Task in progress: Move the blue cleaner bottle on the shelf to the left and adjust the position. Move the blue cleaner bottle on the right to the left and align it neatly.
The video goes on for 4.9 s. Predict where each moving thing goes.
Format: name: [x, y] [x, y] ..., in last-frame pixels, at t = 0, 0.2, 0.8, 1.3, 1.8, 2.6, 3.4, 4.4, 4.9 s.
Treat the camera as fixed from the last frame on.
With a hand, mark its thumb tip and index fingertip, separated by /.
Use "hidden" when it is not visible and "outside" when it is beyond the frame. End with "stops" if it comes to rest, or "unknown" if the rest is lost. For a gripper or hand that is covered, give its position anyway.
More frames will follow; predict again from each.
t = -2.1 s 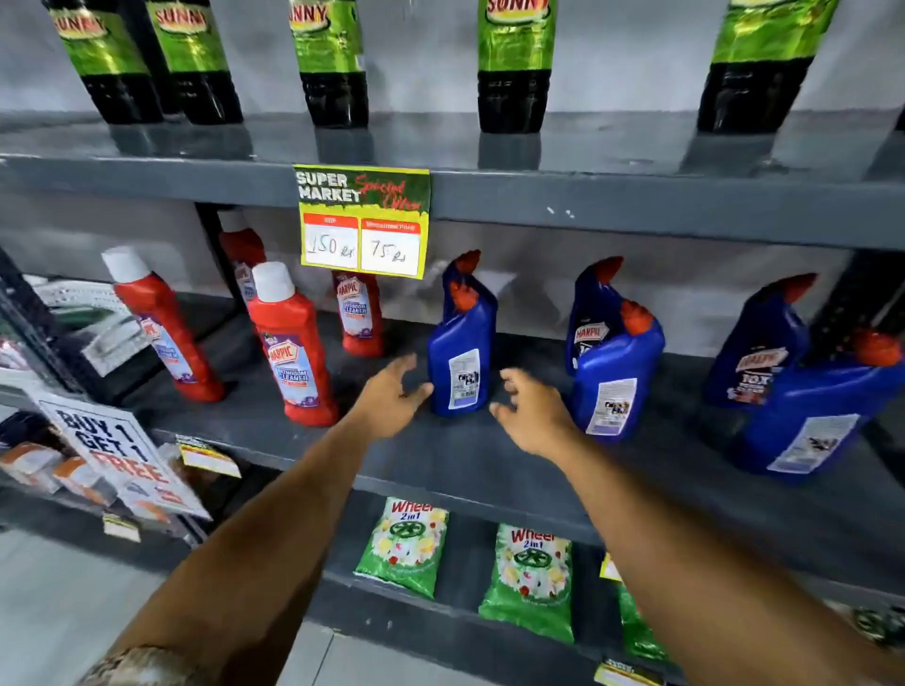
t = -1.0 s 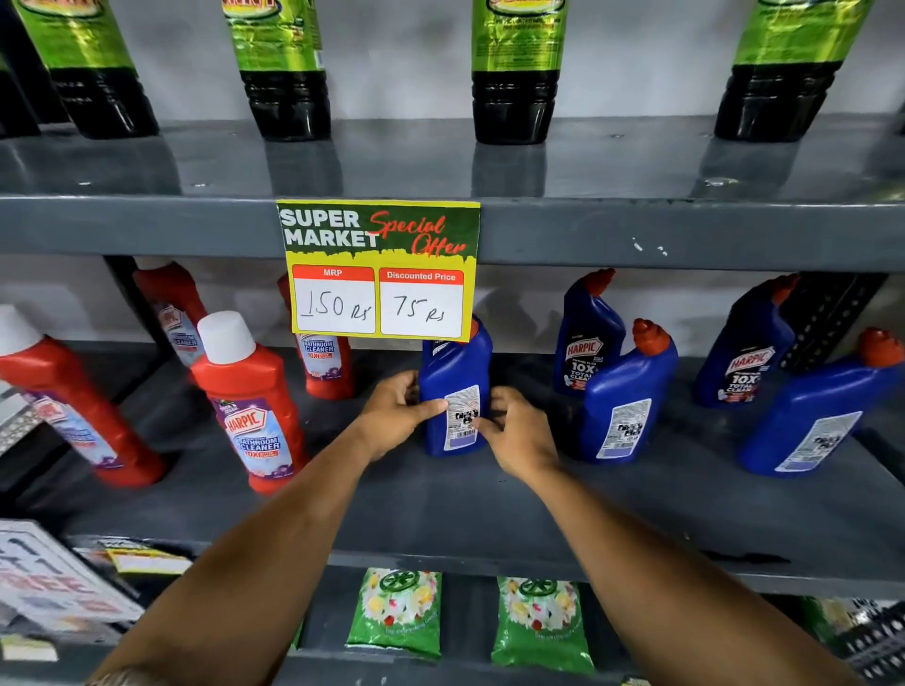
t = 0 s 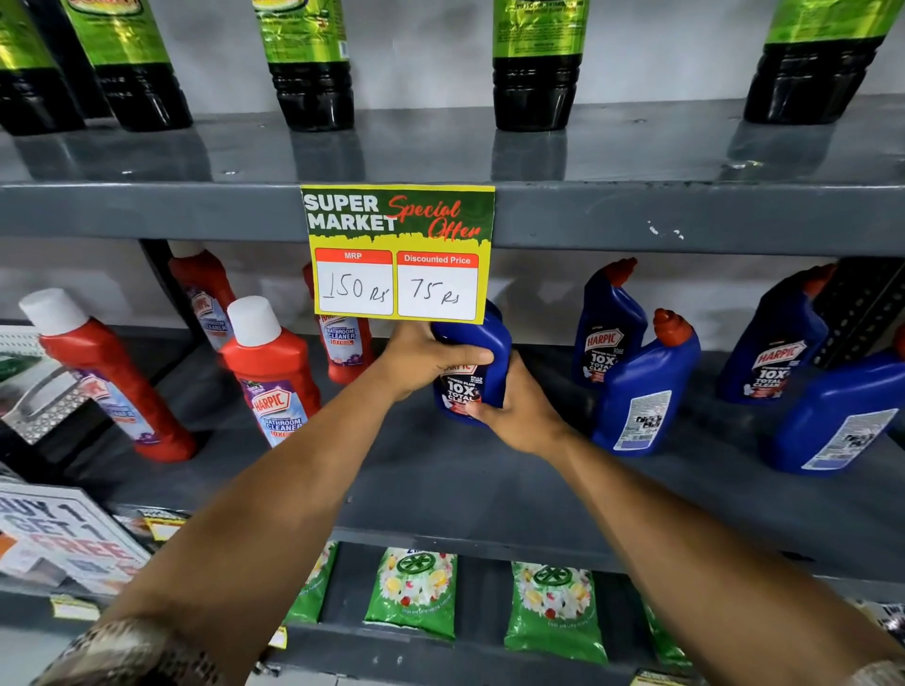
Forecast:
blue Harpic bottle with red cap: [471, 361] [474, 370] [465, 383] [463, 377] stops
blue Harpic bottle with red cap: [643, 389] [643, 389] [643, 389] [643, 389] [648, 392] [687, 364] [666, 399] [747, 406] [747, 406]
blue Harpic bottle with red cap: [841, 410] [841, 410] [841, 410] [841, 410] [841, 410] [841, 410] [841, 410] [851, 406] [881, 358]
left hand: [485, 363]/[474, 325] [494, 372]/[478, 335] [490, 393]/[458, 350] [594, 395]/[572, 352] [667, 392]/[652, 365] [693, 340]/[660, 298] [681, 380]/[620, 350] [897, 419]/[855, 385] outside/[888, 340]
right hand: [466, 408]/[479, 352] [471, 418]/[486, 362] [475, 430]/[486, 388] [614, 453]/[626, 437] [637, 443]/[668, 405] [639, 419]/[673, 363] [643, 447]/[656, 384] [828, 466]/[863, 446] [802, 433]/outside

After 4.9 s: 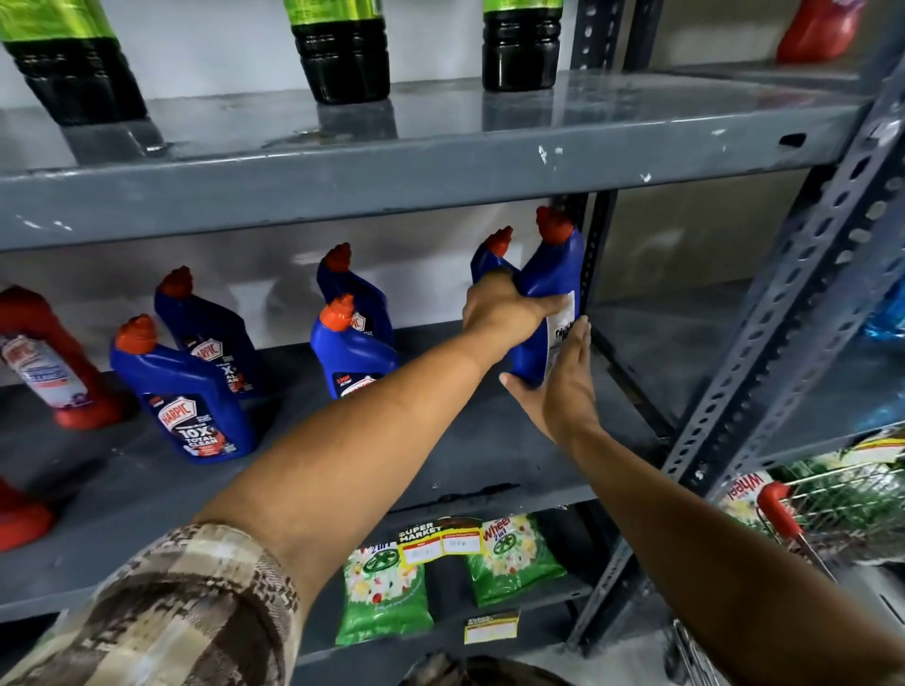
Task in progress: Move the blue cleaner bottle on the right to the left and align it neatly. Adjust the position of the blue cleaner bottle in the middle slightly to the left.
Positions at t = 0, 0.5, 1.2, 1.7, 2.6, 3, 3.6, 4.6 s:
blue Harpic bottle with red cap: [353, 362] [353, 362] [353, 362] [353, 362] [353, 362] [353, 362] [350, 406] [365, 405]
blue Harpic bottle with red cap: [546, 301] [546, 315] [527, 353] [525, 355] [540, 385] stops
left hand: [566, 296]/[534, 285] [541, 305]/[526, 264] [540, 345]/[506, 324] [507, 396]/[496, 380] [461, 430]/[448, 417] [321, 403]/[325, 397] [328, 439]/[345, 423] [142, 424]/[164, 420]
right hand: [502, 378]/[579, 321] [524, 372]/[533, 326] [535, 397]/[536, 357] [551, 369]/[542, 368] [565, 420]/[566, 413] [401, 414]/[415, 369] [394, 441]/[398, 397] [227, 431]/[240, 386]

